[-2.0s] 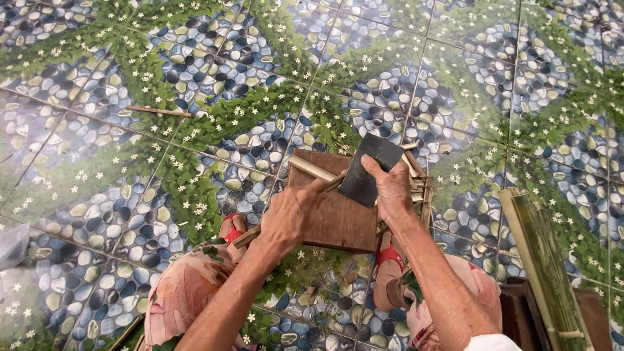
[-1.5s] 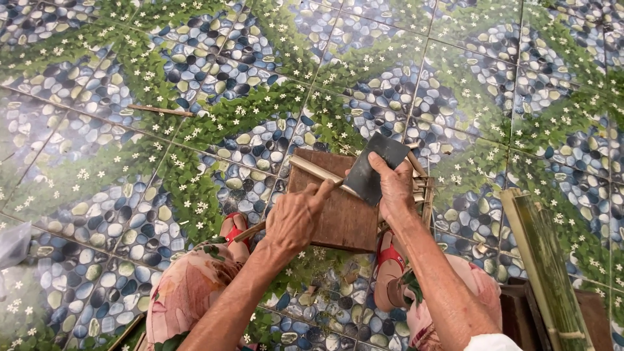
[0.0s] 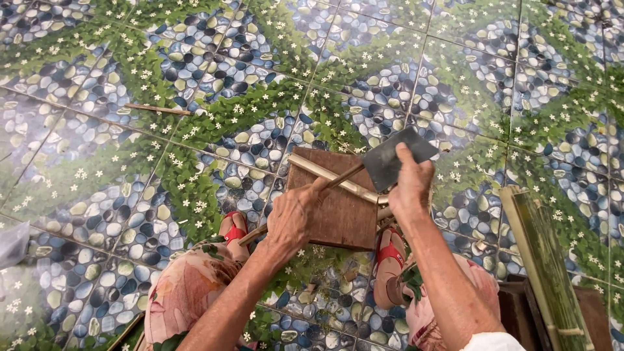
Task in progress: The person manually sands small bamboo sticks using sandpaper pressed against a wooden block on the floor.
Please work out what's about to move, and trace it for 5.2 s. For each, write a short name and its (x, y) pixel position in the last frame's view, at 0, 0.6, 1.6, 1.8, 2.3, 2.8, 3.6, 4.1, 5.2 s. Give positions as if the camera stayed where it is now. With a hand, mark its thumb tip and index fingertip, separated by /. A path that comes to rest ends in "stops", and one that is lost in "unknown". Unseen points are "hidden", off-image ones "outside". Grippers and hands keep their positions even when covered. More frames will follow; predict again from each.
dark sandpaper sheet: (398, 159) (343, 197) (318, 233) (317, 233) (322, 232) (318, 229) (358, 184) (371, 175) (367, 176)
flat brown bamboo stick: (304, 202) (296, 178) (285, 184) (286, 186) (278, 184) (285, 188) (296, 184) (288, 205) (285, 210)
left hand: (323, 192)/(326, 183) (294, 159)/(303, 150) (245, 139)/(253, 132) (244, 140)/(255, 134) (226, 137)/(245, 132) (239, 140)/(257, 136) (303, 166)/(313, 167) (322, 186)/(321, 194) (325, 190)/(323, 204)
right hand: (400, 142)/(407, 144) (324, 199)/(330, 185) (314, 242)/(307, 233) (306, 240)/(308, 233) (308, 238)/(312, 232) (311, 231)/(310, 225) (344, 180)/(349, 167) (351, 164)/(361, 152) (352, 166)/(359, 160)

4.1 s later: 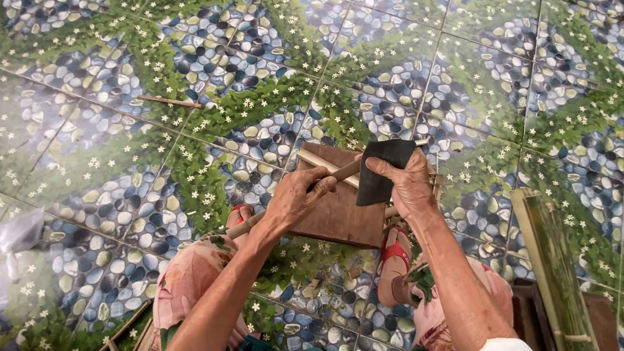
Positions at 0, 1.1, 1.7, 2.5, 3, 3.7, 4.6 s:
dark sandpaper sheet: (383, 171) (379, 172) (374, 174) (374, 173) (372, 180) (375, 175) (376, 174)
flat brown bamboo stick: (297, 198) (294, 203) (287, 199) (285, 202) stops
right hand: (363, 159)/(373, 146) (364, 161)/(371, 155) (361, 166)/(370, 156) (357, 167)/(368, 155) (361, 179)/(364, 163) (359, 169)/(363, 161) (355, 168)/(363, 160)

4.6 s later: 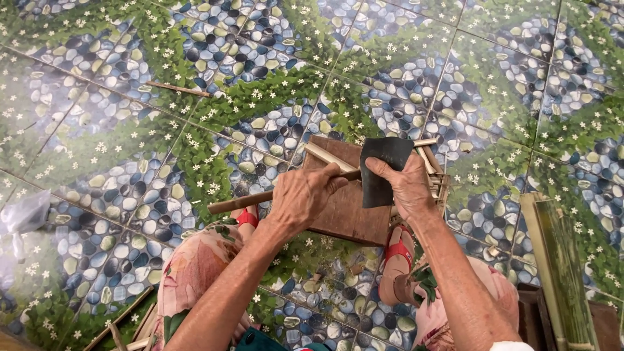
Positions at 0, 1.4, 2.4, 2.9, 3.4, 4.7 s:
flat brown bamboo stick: (288, 190) (290, 193) (287, 183) (297, 203) (303, 198) (293, 202)
left hand: (343, 180)/(332, 184) (351, 188)/(345, 172) (341, 179)/(340, 166) (344, 179)/(350, 168) (337, 175)/(345, 169) (345, 177)/(350, 171)

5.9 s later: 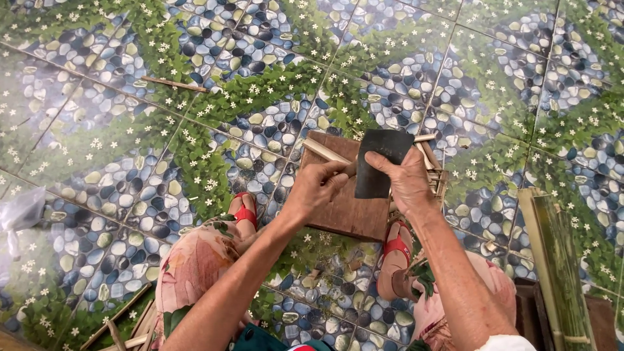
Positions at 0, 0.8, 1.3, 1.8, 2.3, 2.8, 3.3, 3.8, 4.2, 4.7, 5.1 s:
dark sandpaper sheet: (382, 162) (385, 160) (384, 159) (387, 157) (387, 155) (346, 200) (323, 216) (324, 210) (394, 152) (392, 156) (387, 152)
flat brown bamboo stick: (298, 205) (307, 200) (306, 199) (310, 198) (303, 207) (313, 178) (305, 170) (315, 161) (328, 187) (336, 195) (335, 187)
left hand: (345, 176)/(351, 169) (345, 173)/(354, 168) (344, 171)/(354, 166) (347, 169)/(354, 166) (354, 178)/(359, 172) (305, 136)/(302, 112) (282, 118)/(291, 125) (313, 141)/(318, 141) (353, 165)/(355, 167) (352, 183)/(361, 171) (351, 180)/(362, 163)
right hand: (367, 156)/(374, 147) (368, 155)/(374, 142) (367, 152)/(371, 140) (371, 148)/(376, 139) (371, 146)/(377, 140) (333, 205)/(333, 185) (312, 216)/(316, 214) (318, 209)/(321, 208) (383, 143)/(395, 133) (384, 148)/(394, 138) (383, 146)/(387, 137)

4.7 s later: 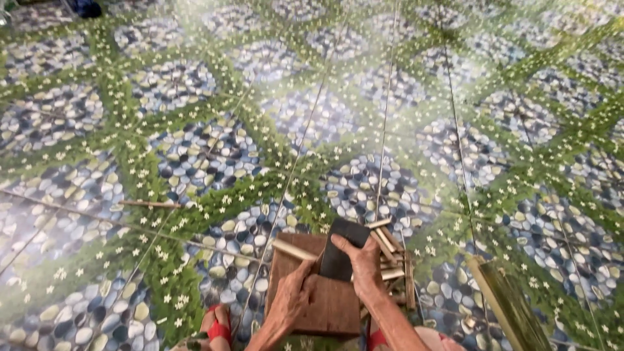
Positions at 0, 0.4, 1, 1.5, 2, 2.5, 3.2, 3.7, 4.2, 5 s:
dark sandpaper sheet: (343, 249) (340, 245) (338, 238) (346, 233) (351, 226) (356, 223) (360, 225) (362, 224) stops
flat brown bamboo stick: (299, 295) (298, 287) (303, 278) (319, 274) (319, 285) (325, 305) (327, 308) (326, 311) (331, 313) (332, 313)
left hand: (312, 281)/(319, 267) (311, 278)/(319, 260) (310, 274)/(314, 252) (329, 272)/(329, 263) (331, 280)/(329, 250) (341, 282)/(339, 242) (341, 279)/(341, 251) (339, 281)/(341, 254) (342, 284)/(343, 256) (343, 284)/(344, 256)
right hand: (334, 243)/(341, 232) (335, 241)/(337, 232) (331, 232)/(335, 225) (342, 222)/(346, 218) (347, 218)/(346, 216) (353, 215)/(349, 217) (353, 210)/(349, 217) (352, 216)/(355, 220) stops

